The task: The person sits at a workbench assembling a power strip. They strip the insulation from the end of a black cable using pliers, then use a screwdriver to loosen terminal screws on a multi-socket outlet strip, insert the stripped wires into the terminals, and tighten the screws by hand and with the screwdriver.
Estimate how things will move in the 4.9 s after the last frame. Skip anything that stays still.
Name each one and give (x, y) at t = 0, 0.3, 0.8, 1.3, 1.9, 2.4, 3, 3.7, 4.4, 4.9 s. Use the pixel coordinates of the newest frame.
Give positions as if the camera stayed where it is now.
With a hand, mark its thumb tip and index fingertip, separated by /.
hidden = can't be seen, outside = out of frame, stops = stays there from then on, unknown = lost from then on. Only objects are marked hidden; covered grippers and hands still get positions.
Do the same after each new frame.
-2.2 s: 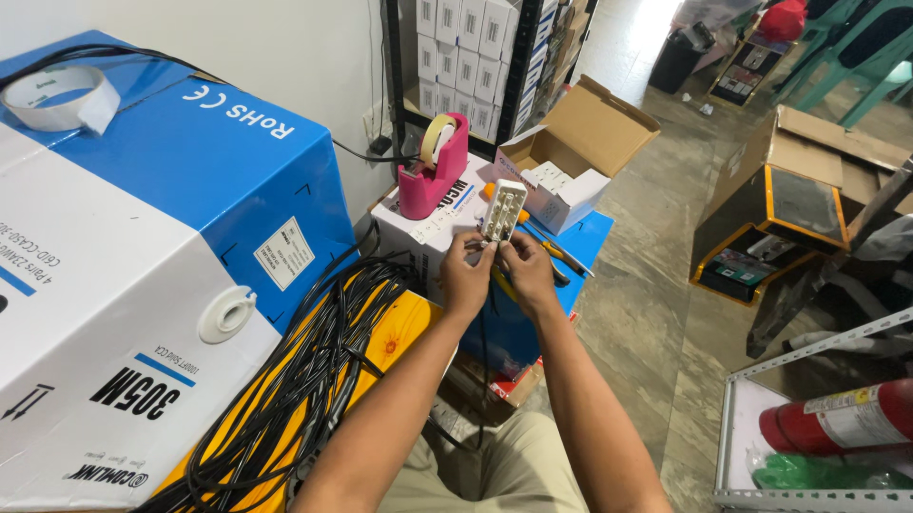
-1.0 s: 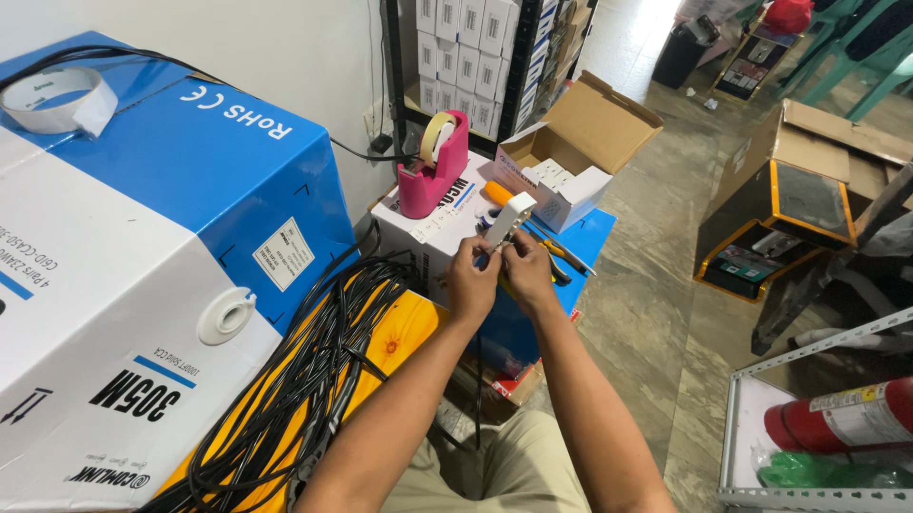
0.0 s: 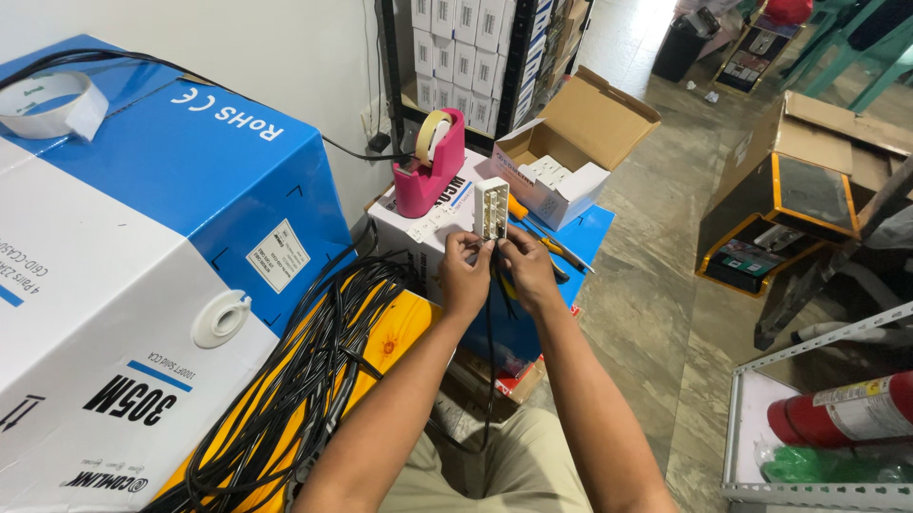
white multi-socket outlet strip: (492, 209) (495, 211) (494, 209) (492, 211) (490, 213) (492, 213) (487, 215) (465, 207) (455, 207) (456, 207)
orange-handled screwdriver: (518, 211) (518, 211) (518, 211) (518, 211) (518, 211) (518, 211) (518, 211) (475, 201) (583, 181) (541, 306)
black power cable: (491, 342) (489, 341) (478, 342) (468, 356) (472, 349) (474, 351) (477, 340) (468, 326) (477, 326) (472, 339)
left hand: (491, 242)/(476, 240) (492, 244)/(478, 240) (493, 245)/(476, 235) (484, 242)/(477, 237) (478, 240)/(473, 233) (477, 241)/(474, 231) (479, 243)/(465, 217) (462, 230)/(449, 211) (459, 229)/(450, 208) (458, 235)/(445, 214)
right hand: (501, 242)/(494, 224) (504, 242)/(503, 229) (501, 243)/(497, 232) (490, 245)/(492, 234) (486, 250)/(491, 238) (489, 250)/(494, 239) (493, 251)/(488, 238) (521, 208)/(516, 190) (583, 182)/(674, 121) (545, 248)/(628, 229)

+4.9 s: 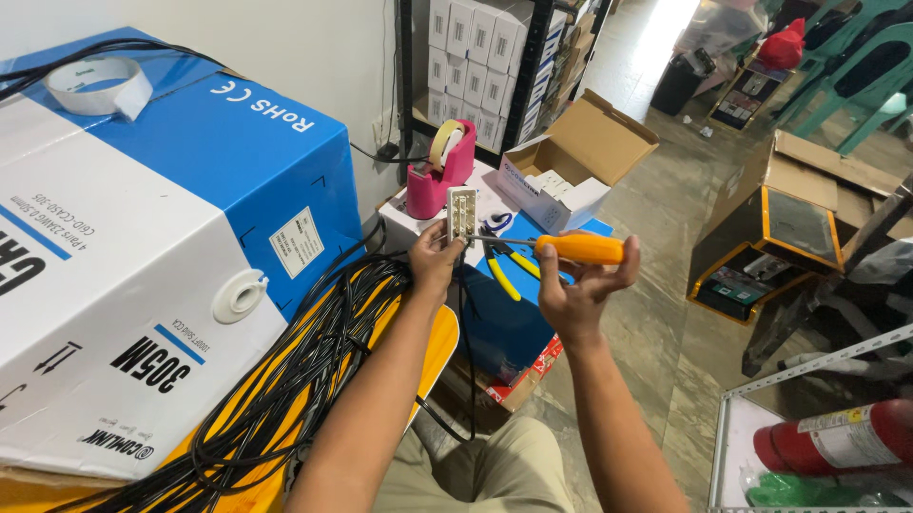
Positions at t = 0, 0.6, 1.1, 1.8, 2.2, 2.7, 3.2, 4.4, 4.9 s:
orange-handled screwdriver: (565, 247) (550, 244) (547, 247) (529, 245) (521, 248) (517, 245) (521, 243) (534, 209) (529, 232)
right hand: (547, 251)/(626, 235) (533, 248)/(601, 233) (529, 250)/(597, 239) (516, 248)/(564, 239) (500, 249)/(549, 234) (504, 244)/(537, 229) (519, 249)/(552, 235) (529, 203)/(575, 181) (542, 232)/(563, 213)

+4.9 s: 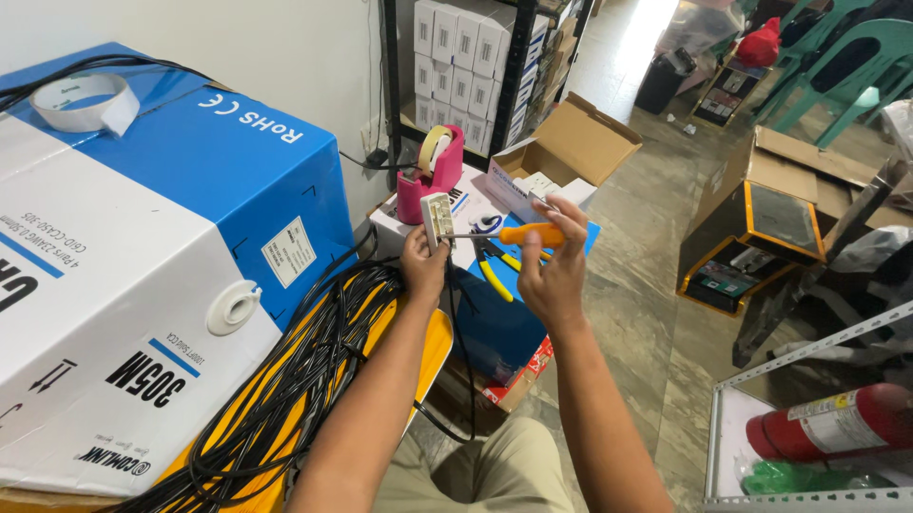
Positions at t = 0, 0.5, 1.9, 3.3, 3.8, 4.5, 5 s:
white multi-socket outlet strip: (437, 221) (441, 221) (454, 221) (469, 222) (479, 224) stops
orange-handled screwdriver: (518, 235) (522, 229) (508, 226) (545, 240) stops
black power cable: (464, 349) (467, 349) (465, 345) (485, 338) stops
left hand: (447, 240)/(431, 223) (450, 242)/(435, 223) (459, 246)/(445, 225) (470, 243)/(464, 226) (478, 256)/(475, 228) (472, 257)/(475, 234) (479, 257)/(471, 232)
right hand: (531, 234)/(551, 216) (518, 230)/(561, 194) (498, 240)/(539, 205) (550, 236)/(562, 232) (486, 247)/(488, 231) (483, 251)/(490, 235) (485, 254)/(491, 233)

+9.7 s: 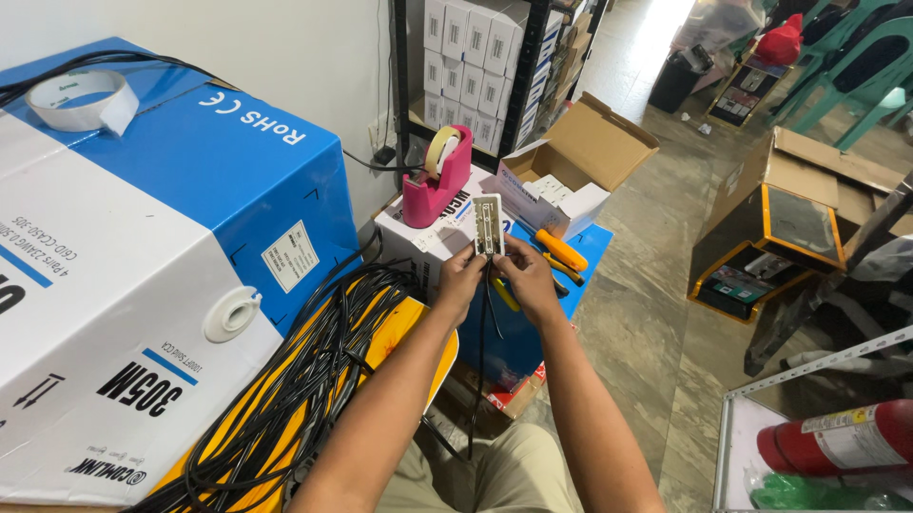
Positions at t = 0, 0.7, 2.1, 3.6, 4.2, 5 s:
white multi-socket outlet strip: (488, 225) (499, 225) (475, 227) (466, 221) stops
orange-handled screwdriver: (555, 245) (555, 245) (553, 241) (543, 288) (541, 290) (535, 282)
black power cable: (481, 349) (467, 351) (479, 349) (463, 354) stops
left hand: (485, 254)/(492, 238) (487, 255)/(485, 241) (479, 246)/(478, 238) (464, 241)/(462, 224) stops
right hand: (497, 257)/(499, 235) (501, 252)/(497, 241) (556, 236)/(564, 233) (554, 304)/(582, 298) (549, 302)/(576, 300) (545, 296)/(570, 281)

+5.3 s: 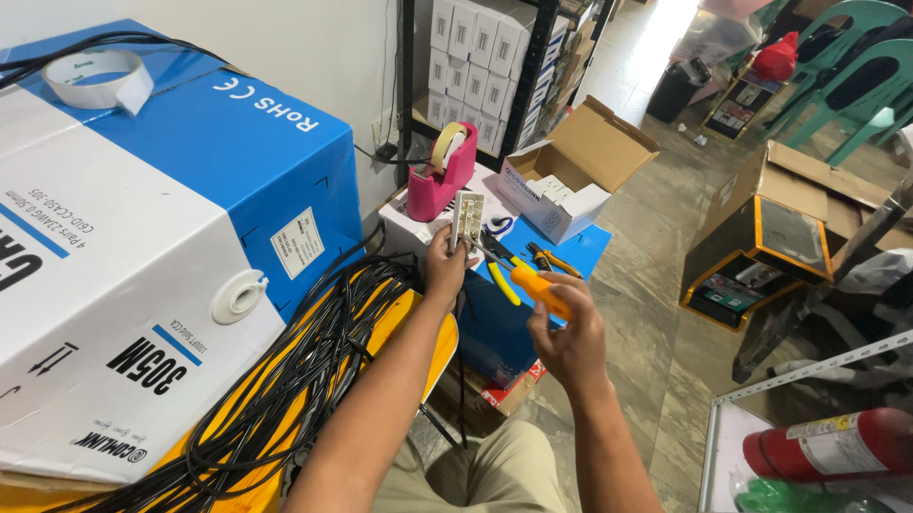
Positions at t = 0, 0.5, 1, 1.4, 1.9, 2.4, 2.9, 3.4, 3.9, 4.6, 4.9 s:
white multi-socket outlet strip: (466, 219) (466, 219) (466, 220) (466, 220) (463, 219) (454, 219) (455, 220) (453, 220) (451, 219) (449, 218) (426, 215)
orange-handled screwdriver: (531, 284) (534, 280) (534, 280) (533, 277) (525, 277) (536, 277) (536, 276) (539, 274) (531, 274) (568, 262) (573, 246)
left hand: (466, 239)/(461, 224) (465, 238)/(461, 224) (464, 238)/(460, 224) (465, 239)/(460, 224) (463, 239)/(456, 225) (463, 236)/(451, 221) (463, 239)/(452, 224) (464, 237)/(452, 224) (462, 238)/(448, 224) (460, 236)/(446, 224) (441, 228)/(427, 218)
right hand: (537, 301)/(559, 285) (547, 298)/(570, 285) (549, 295)/(571, 284) (539, 293)/(567, 279) (526, 294)/(550, 274) (543, 294)/(571, 279) (543, 291)/(570, 278) (546, 288)/(575, 277) (531, 290)/(560, 277) (580, 270)/(602, 265) (577, 258)/(599, 250)

